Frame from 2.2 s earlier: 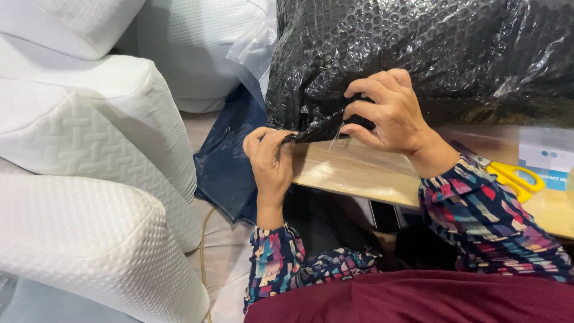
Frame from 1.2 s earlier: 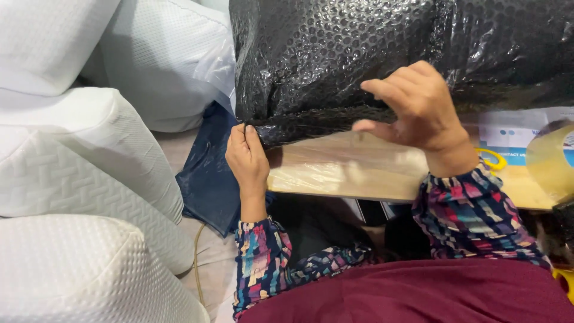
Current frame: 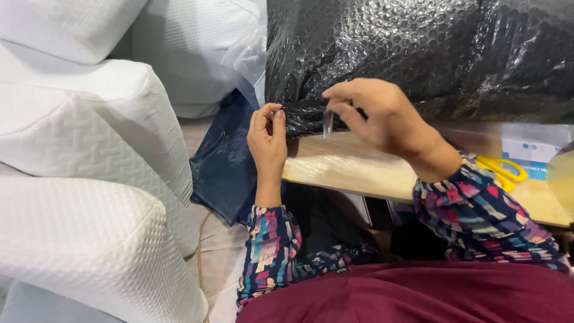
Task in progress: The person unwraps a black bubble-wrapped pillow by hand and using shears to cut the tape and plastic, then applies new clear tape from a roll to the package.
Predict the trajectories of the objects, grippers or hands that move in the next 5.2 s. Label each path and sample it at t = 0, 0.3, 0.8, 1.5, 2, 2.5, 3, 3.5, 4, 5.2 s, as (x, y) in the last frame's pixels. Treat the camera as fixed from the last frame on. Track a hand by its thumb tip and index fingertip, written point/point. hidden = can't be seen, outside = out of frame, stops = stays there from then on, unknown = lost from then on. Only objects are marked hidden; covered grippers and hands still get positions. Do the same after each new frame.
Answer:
black bubble-wrapped pillow: (435, 45) (434, 42) (428, 47) (442, 46) (443, 50) (452, 46) (454, 44) (447, 44) (442, 44) (437, 53)
strip of clear tape: (328, 122) (303, 140) (311, 138) (316, 140) (359, 102) (367, 93) (363, 76) (346, 94) (311, 103) (296, 104)
left hand: (277, 110)/(277, 109) (280, 118)/(270, 115) (296, 141)/(280, 135) (291, 137)/(294, 132) (283, 124)/(270, 130) (297, 120)/(290, 108) (289, 118)/(298, 118) (293, 115)/(296, 106) (294, 114)/(290, 121) (292, 119)/(293, 110)
right hand: (330, 102)/(325, 95) (302, 123)/(301, 110) (316, 129)/(314, 126) (318, 130)/(316, 124) (369, 90)/(373, 70) (377, 82)/(384, 67) (380, 64)/(382, 65) (356, 71)/(358, 75) (332, 82)/(321, 91) (312, 78)/(309, 95)

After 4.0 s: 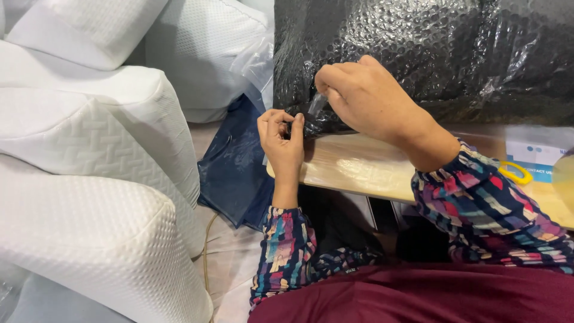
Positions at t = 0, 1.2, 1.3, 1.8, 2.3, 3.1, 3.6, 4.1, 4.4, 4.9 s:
black bubble-wrapped pillow: (444, 47) (440, 54) (440, 54) (435, 53) (430, 53) (430, 56) (432, 60) (431, 61) (436, 57) (458, 55)
strip of clear tape: (317, 104) (302, 105) (301, 106) (292, 118) (295, 113) (302, 120) (301, 118) (303, 111) hidden hidden
left hand: (300, 116)/(296, 122) (298, 120)/(299, 112) (299, 120)/(299, 112) (301, 120)/(296, 111) (299, 120)/(296, 112) (295, 120)/(297, 112) (307, 120)/(298, 114) (304, 120)/(298, 114) (296, 119)/(295, 110) (329, 132)/(312, 93)
right hand: (337, 84)/(327, 93) (318, 80)/(315, 96) (315, 81)/(311, 94) (308, 108)/(291, 115) (313, 111)/(291, 95) (316, 149)/(313, 115) (311, 116)/(312, 103) (312, 119)/(308, 98) (314, 112)/(304, 102) (332, 126)/(319, 113)

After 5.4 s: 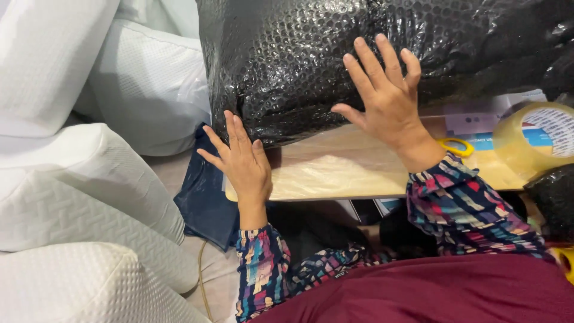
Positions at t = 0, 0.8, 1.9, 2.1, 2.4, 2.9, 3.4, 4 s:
black bubble-wrapped pillow: (386, 43) (398, 33) (386, 51) stops
roll of clear tape: (536, 141) (536, 141) (513, 138) (507, 136) (520, 137) (363, 139) (342, 163) (343, 172)
left hand: (255, 140)/(234, 115) (325, 120)/(304, 89) (319, 106)/(304, 76) (333, 121)/(320, 91) (340, 132)/(332, 102) (364, 180)/(341, 134) (353, 188)/(328, 161) (366, 190)/(337, 151)
right hand: (328, 106)/(347, 58) (421, 56)/(443, 35) outside (549, 110)/(570, 107) (565, 109)/(558, 99) (396, 119)/(396, 118) (352, 161)/(352, 136) (350, 169)/(352, 173)

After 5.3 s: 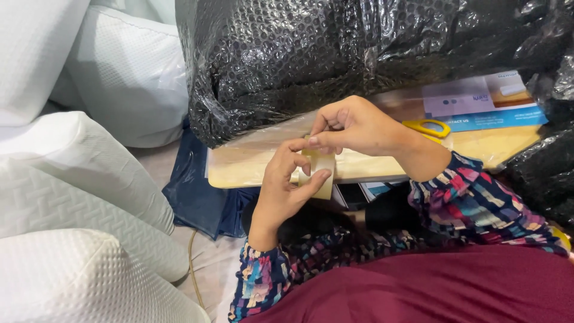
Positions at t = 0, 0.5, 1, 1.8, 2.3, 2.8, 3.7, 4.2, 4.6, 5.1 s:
yellow-handled scissors: (417, 128) (411, 129) (406, 129) (414, 133) (391, 155) (379, 152) (373, 150) (374, 150) (373, 149) (372, 154)
left hand: (329, 173)/(303, 174) (333, 175)/(323, 152) (313, 155)/(320, 154) (318, 152)/(327, 143) (320, 155)/(330, 141) (322, 154)/(328, 140) (325, 153)/(331, 140) (325, 153)/(331, 140) (326, 155)/(331, 140) (319, 159)/(332, 140)
right hand: (312, 143)/(310, 143) (315, 134)/(314, 141) (414, 134)/(419, 133) (429, 142)/(420, 125) (411, 165)/(389, 150) (402, 159)/(378, 148) (398, 155)/(372, 146) (393, 154)/(373, 145) (391, 153)/(372, 145) (398, 161)/(370, 150)

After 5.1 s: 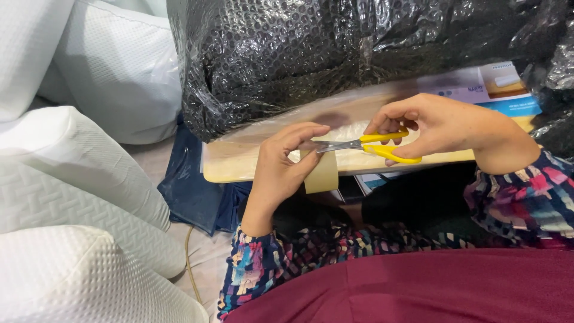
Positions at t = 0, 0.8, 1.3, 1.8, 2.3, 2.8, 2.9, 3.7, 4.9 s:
yellow-handled scissors: (369, 144) (358, 140) (363, 136) (376, 121) (378, 124) (383, 117) stops
roll of clear tape: (319, 168) (321, 167) (320, 163) (343, 153) (351, 145) (358, 146) (359, 146) (437, 144) (454, 107)
strip of clear tape: hidden hidden (330, 118) (348, 95) (365, 86) (375, 97) (376, 96) (487, 77) (465, 88)
left hand: (316, 150)/(328, 131) (329, 146)/(337, 130) (328, 144)/(329, 114) (346, 135)/(341, 91) (362, 128)/(361, 81) (372, 131)/(375, 84) (374, 132)/(378, 86) (456, 120)/(495, 102) (406, 110)/(404, 100)
right hand: (395, 151)/(367, 141) (381, 146)/(355, 136) (381, 143)/(362, 135) (388, 132)/(390, 116) (391, 128)/(393, 124) (379, 109)/(378, 66) (379, 107)/(380, 67) (498, 72)/(524, 35) (478, 87)/(481, 74)

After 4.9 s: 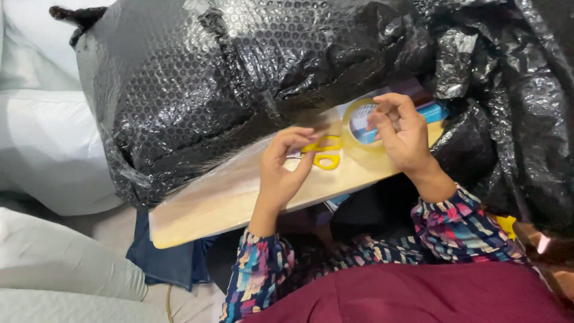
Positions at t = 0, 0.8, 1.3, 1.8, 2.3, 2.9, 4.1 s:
black bubble-wrapped pillow: (247, 70) (233, 82) (231, 93) (230, 96) (229, 98) (228, 98) (235, 70)
strip of clear tape: (368, 115) (213, 139) (208, 138) (202, 136) (199, 141) (204, 142) hidden
left hand: (316, 150)/(310, 143) (201, 144)/(182, 141) (196, 142)/(183, 144) (190, 139)/(184, 147) (191, 138)/(185, 148) (194, 140)/(184, 148) (215, 131)/(212, 132)
right hand: (378, 113)/(378, 100) (232, 135)/(221, 130) (223, 136)/(215, 129) (219, 132)/(206, 129) (208, 141)/(205, 136) (212, 145)/(205, 131) (347, 109)/(355, 75)

